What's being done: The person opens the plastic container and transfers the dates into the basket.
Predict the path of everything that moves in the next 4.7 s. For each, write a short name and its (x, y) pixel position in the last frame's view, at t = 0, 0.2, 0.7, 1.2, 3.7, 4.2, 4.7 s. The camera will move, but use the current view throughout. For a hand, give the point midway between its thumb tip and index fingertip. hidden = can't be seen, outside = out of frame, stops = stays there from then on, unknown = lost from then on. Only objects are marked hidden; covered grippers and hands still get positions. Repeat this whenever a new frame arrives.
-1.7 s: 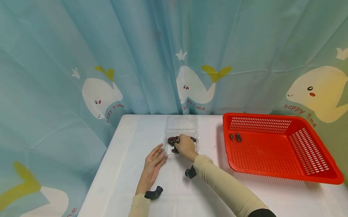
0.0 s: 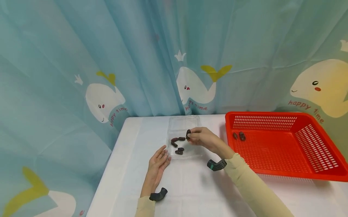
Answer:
dark brown date: (188, 134) (193, 132) (212, 126) (232, 125) hidden (248, 136) (248, 136)
right hand: (188, 136) (193, 133) (213, 125) (233, 124) unknown

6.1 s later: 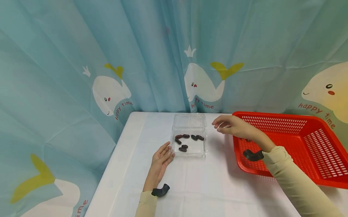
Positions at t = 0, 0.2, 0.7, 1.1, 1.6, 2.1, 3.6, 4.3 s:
dark brown date: (184, 146) (184, 146) (184, 146) (184, 146) (185, 146) (185, 146) (193, 136) (214, 129)
right hand: (216, 129) (209, 131) (192, 139) (184, 144) (182, 149) (182, 149) (192, 139) (214, 128)

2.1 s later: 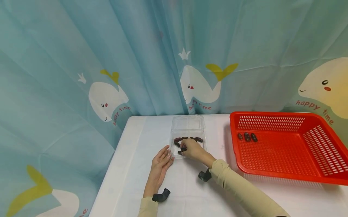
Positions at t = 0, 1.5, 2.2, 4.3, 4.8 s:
dark brown date: (184, 149) (191, 139) (212, 130) (261, 136) (260, 137)
right hand: (181, 152) (190, 141) (212, 129) (261, 136) (262, 136)

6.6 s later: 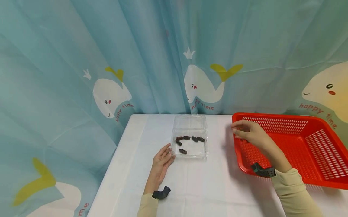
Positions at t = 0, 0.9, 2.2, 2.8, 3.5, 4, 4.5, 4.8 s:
dark brown date: (201, 139) (201, 139) hidden hidden hidden hidden (189, 147) (185, 142)
right hand: (232, 130) (201, 136) (194, 139) (194, 139) (194, 143) (191, 145) (185, 144) (184, 140)

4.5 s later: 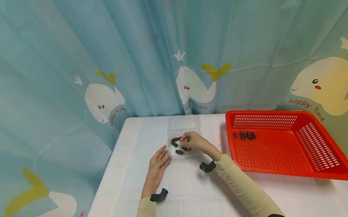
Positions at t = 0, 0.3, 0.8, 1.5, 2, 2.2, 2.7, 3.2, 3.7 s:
dark brown date: (185, 148) (181, 143) (180, 138) (198, 130) (216, 126) (225, 125) (243, 124) (253, 126) (256, 130)
right hand: (181, 145) (180, 141) (179, 135) (198, 127) (218, 123) (228, 122) (255, 125) (256, 124) (258, 128)

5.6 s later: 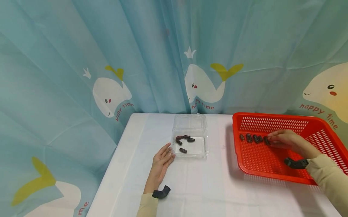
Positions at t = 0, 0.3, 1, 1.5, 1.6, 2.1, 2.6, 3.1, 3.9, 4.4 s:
right hand: (269, 140) (267, 136) (251, 131) (230, 135) (227, 135) (211, 138) (197, 140) (188, 144) (182, 150) (181, 151)

